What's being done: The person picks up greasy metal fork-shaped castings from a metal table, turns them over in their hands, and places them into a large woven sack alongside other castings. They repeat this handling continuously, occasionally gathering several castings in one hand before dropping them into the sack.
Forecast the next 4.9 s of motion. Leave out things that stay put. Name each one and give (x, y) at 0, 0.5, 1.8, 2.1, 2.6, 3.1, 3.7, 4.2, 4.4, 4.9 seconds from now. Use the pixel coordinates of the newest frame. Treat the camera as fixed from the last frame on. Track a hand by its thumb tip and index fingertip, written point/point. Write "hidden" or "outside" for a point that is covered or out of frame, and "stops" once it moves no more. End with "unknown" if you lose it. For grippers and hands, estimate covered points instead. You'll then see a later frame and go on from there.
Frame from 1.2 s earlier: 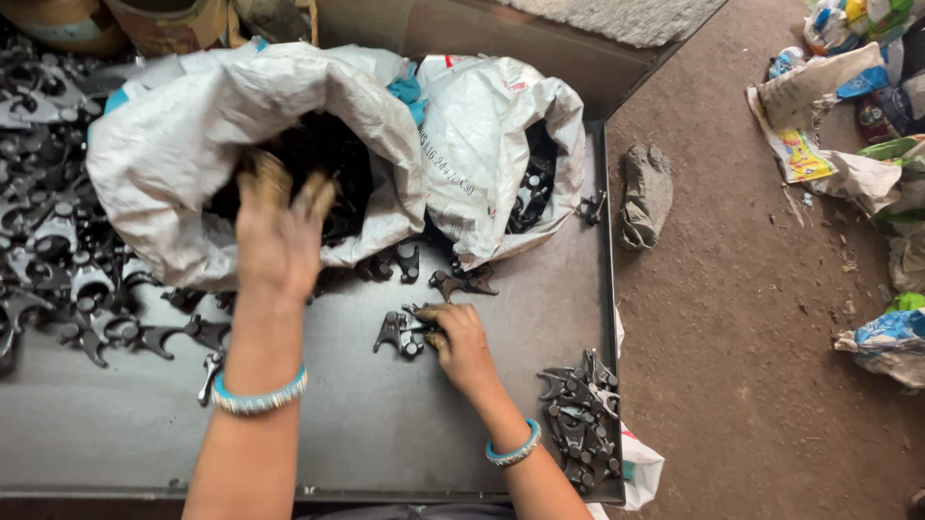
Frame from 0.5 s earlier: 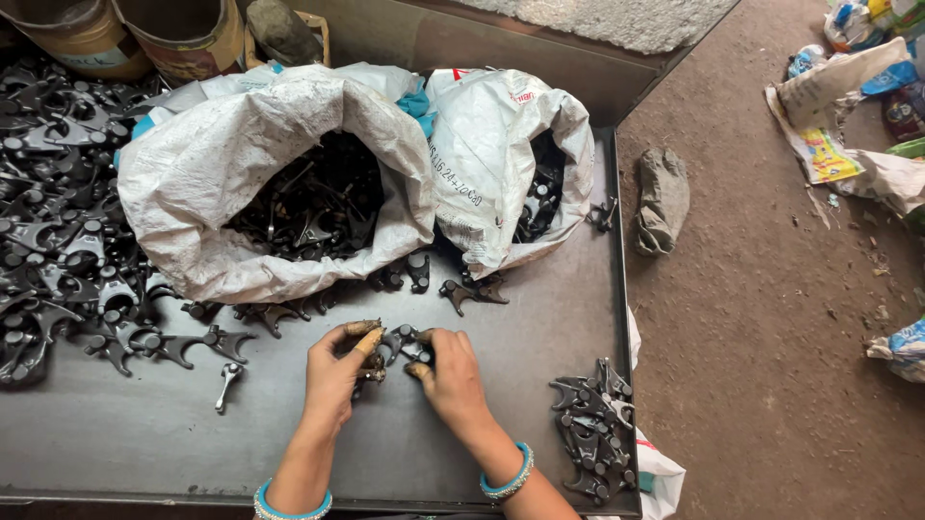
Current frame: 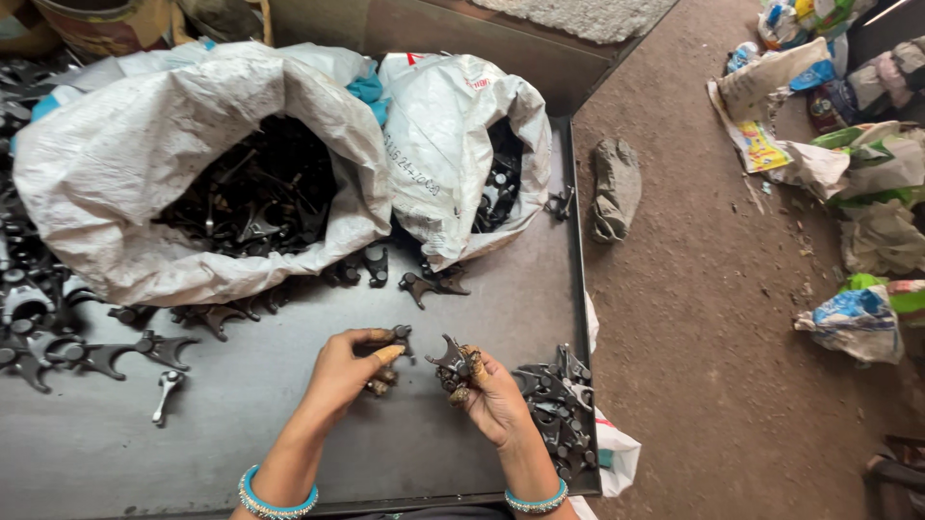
bunch of metal fork castings: (380, 378) (369, 356) (337, 335) (329, 317) (364, 395) (372, 398) (400, 396) (395, 404) (387, 399) (387, 399)
dark metal fork casting: (454, 361) (446, 337) hidden hidden hidden hidden hidden hidden hidden hidden
dark metal fork casting: hidden hidden hidden hidden (431, 342) (432, 341) (442, 371) hidden hidden hidden
grey metal fork casting: hidden hidden hidden hidden hidden hidden (432, 320) (435, 327) (437, 333) (453, 347)
left hand: (397, 348)/(395, 336) (342, 303)/(379, 315) (331, 307)/(331, 291) (338, 288)/(321, 269) (378, 367)/(383, 338) (379, 367)/(387, 353) (416, 376)/(414, 374) (388, 356)/(413, 363) (374, 357)/(398, 361) (376, 360)/(397, 364)
right hand: (474, 356)/(460, 352) (455, 343)/(455, 332) (348, 290)/(368, 243) (341, 287)/(357, 249) (441, 368)/(433, 331) (450, 355)/(454, 332) (466, 363)/(453, 353) (451, 347)/(446, 321) (446, 354)/(444, 320) (443, 377)/(458, 342)

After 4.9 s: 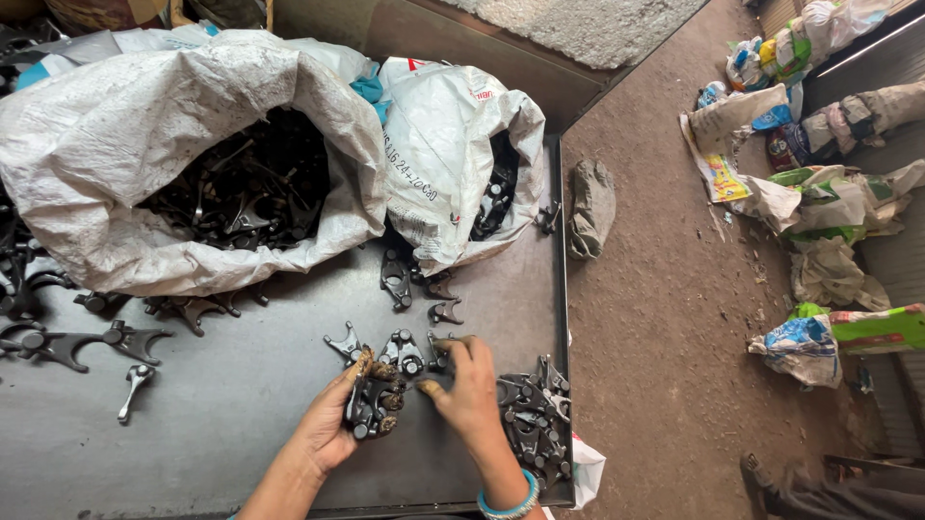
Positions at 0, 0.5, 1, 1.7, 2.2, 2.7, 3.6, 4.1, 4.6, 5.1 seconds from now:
bunch of metal fork castings: (367, 404) (368, 408) (380, 416) (335, 399) (355, 403) (344, 399) (371, 405) (298, 279) hidden hidden
grey metal fork casting: (437, 355) (455, 365) (426, 395) hidden hidden hidden hidden hidden hidden hidden
grey metal fork casting: (408, 355) (408, 355) (408, 355) (417, 353) (443, 358) (360, 385) hidden hidden hidden hidden
dark metal fork casting: (392, 352) (392, 352) (392, 352) (392, 352) (392, 352) (417, 361) (438, 375) (543, 355) stops
dark metal fork casting: (445, 312) (445, 312) (445, 312) (445, 312) (445, 312) (445, 312) (445, 312) (445, 312) (436, 305) (452, 354)
shiny metal fork casting: (345, 345) (345, 345) (345, 345) (345, 345) (345, 345) (345, 345) (345, 345) (345, 345) (345, 345) (385, 351)
left hand: (358, 365)/(379, 369) (363, 365)/(385, 371) (377, 377)/(400, 377) (317, 370)/(348, 366) (344, 364)/(378, 361) (321, 363)/(353, 363) (354, 364)/(392, 360) (253, 246)/(295, 230) (338, 266)/(311, 235) (388, 369)/(378, 337)
right hand: (426, 385)/(443, 350) (475, 374)/(473, 355) (450, 375)/(445, 384) (422, 364)/(434, 335) (461, 362)/(459, 329) (416, 378)/(427, 340) (459, 353)/(450, 354) (529, 355)/(550, 350) (448, 322)/(435, 299) (463, 367)/(468, 333)

